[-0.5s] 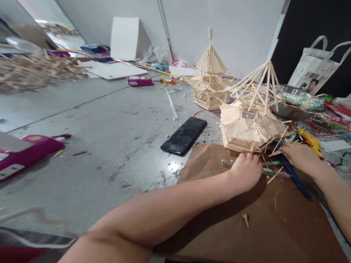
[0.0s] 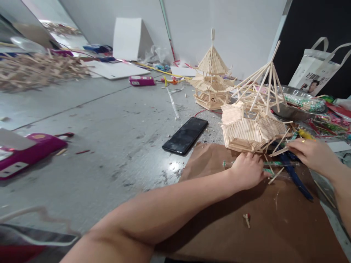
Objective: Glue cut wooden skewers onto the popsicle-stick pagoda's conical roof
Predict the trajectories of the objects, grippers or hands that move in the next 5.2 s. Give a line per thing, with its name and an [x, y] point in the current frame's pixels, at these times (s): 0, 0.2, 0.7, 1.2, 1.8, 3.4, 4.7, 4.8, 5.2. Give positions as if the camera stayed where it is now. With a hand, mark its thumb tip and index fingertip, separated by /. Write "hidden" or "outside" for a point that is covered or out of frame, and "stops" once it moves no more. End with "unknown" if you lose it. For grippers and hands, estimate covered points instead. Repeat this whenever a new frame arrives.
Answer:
long wooden skewer: [286, 148] [297, 147] [317, 157] [295, 150] [295, 156] [304, 159] [300, 161] [301, 161] [305, 161]
blue cutting pliers: [290, 168] [290, 168] [290, 168] [290, 168] [291, 165] [311, 148] [291, 161] stops
left hand: [270, 175]/[258, 166] [273, 170]/[263, 169] [276, 175]/[275, 175] [270, 172]/[267, 171] [265, 166]/[261, 166] stops
right hand: [292, 149]/[286, 148] [306, 150]/[302, 147] [311, 162]/[311, 156] [294, 159]/[300, 160] [287, 167]/[289, 162] [323, 149]/[318, 146] [297, 151]/[299, 157] [303, 145]/[304, 150] [310, 146]/[320, 154]

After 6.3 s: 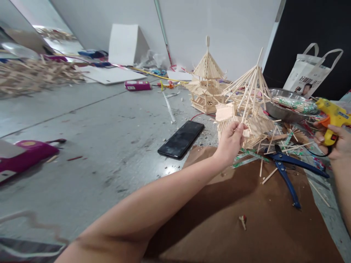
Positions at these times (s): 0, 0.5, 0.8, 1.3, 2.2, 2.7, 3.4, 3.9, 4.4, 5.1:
long wooden skewer: [248, 99] [249, 99] [248, 98] [247, 96] [249, 96] [249, 93] stops
yellow hot glue gun: [333, 117] [332, 118] [331, 118] [331, 117] [334, 116] [342, 93] [338, 97] stops
left hand: [243, 124]/[245, 131] [243, 125]/[245, 130] [242, 123]/[244, 129] [242, 121]/[245, 124] [242, 122]/[247, 125] [245, 115]/[247, 122] [242, 115]/[244, 114] [242, 116]/[246, 113] stops
right hand: [327, 127]/[321, 124] [327, 129]/[324, 123] [326, 130]/[325, 122] [326, 130]/[325, 121] [329, 130]/[328, 121] [330, 115]/[336, 99] [329, 119]/[331, 109] [330, 119]/[332, 105] [331, 119]/[333, 110] [331, 119]/[331, 109]

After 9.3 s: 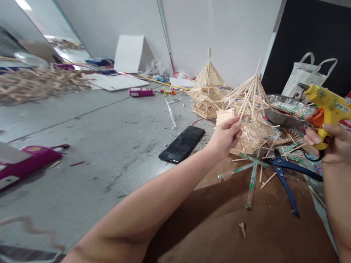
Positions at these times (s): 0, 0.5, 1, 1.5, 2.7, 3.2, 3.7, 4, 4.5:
long wooden skewer: [248, 99] [247, 99] [249, 100] [248, 99] [251, 103] [264, 106] [271, 118] [272, 119] [274, 119]
blue cutting pliers: [283, 166] [283, 166] [283, 166] [283, 166] [283, 166] [283, 166] [283, 165] [284, 164] [310, 148]
yellow hot glue gun: [329, 107] [327, 107] [326, 108] [325, 108] [328, 135] [314, 148] [317, 155] stops
clear and green plastic wrapper: [235, 170] [235, 170] [235, 170] [235, 170] [235, 170] [235, 170] [235, 170] [238, 186] [249, 199]
clear and green plastic wrapper: [252, 185] [252, 185] [252, 185] [252, 185] [252, 185] [252, 185] [252, 185] [259, 193] [265, 197]
left hand: [243, 122]/[245, 116] [243, 122]/[244, 116] [244, 123]/[245, 118] [243, 122]/[243, 117] [246, 127]/[248, 120] [254, 135]/[257, 125] [258, 143]/[262, 135] [258, 145]/[262, 136] [261, 144]/[265, 137]
right hand: [325, 125]/[326, 113] [323, 126]/[324, 112] [322, 127]/[322, 118] [322, 127]/[322, 111] [319, 135]/[317, 136] [313, 141]/[318, 151] unknown

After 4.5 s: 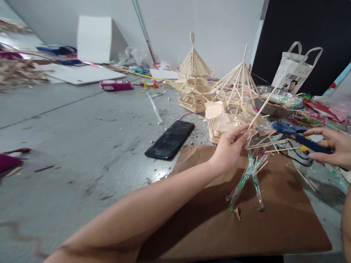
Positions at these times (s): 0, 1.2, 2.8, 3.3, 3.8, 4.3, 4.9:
long wooden skewer: [262, 108] [264, 116] [279, 120] [309, 153] [300, 132] [275, 120] [274, 109]
blue cutting pliers: [296, 135] [285, 134] [286, 137] [281, 138] [277, 140] [278, 142] [281, 137]
clear and green plastic wrapper: [247, 176] [274, 202] stops
left hand: [250, 133]/[255, 127] [252, 143]/[255, 136] [260, 148]/[265, 142] [276, 173]/[285, 168] [268, 155]/[277, 150] [250, 145]/[257, 137] [249, 135]/[255, 131]
right hand: [307, 153]/[303, 134] [272, 165]/[258, 138] [299, 144]/[272, 137] unknown

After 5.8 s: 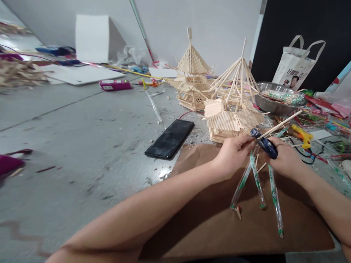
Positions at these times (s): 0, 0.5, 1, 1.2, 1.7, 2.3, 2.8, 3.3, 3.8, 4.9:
left hand: [255, 144]/[260, 144] [254, 145]/[258, 147] [255, 147]/[256, 152] [254, 147]/[258, 146] [258, 146]/[261, 152] [258, 148]/[260, 157] [253, 147]/[257, 149] [262, 149]/[262, 157] [254, 148]/[258, 150] [255, 149]/[258, 152]

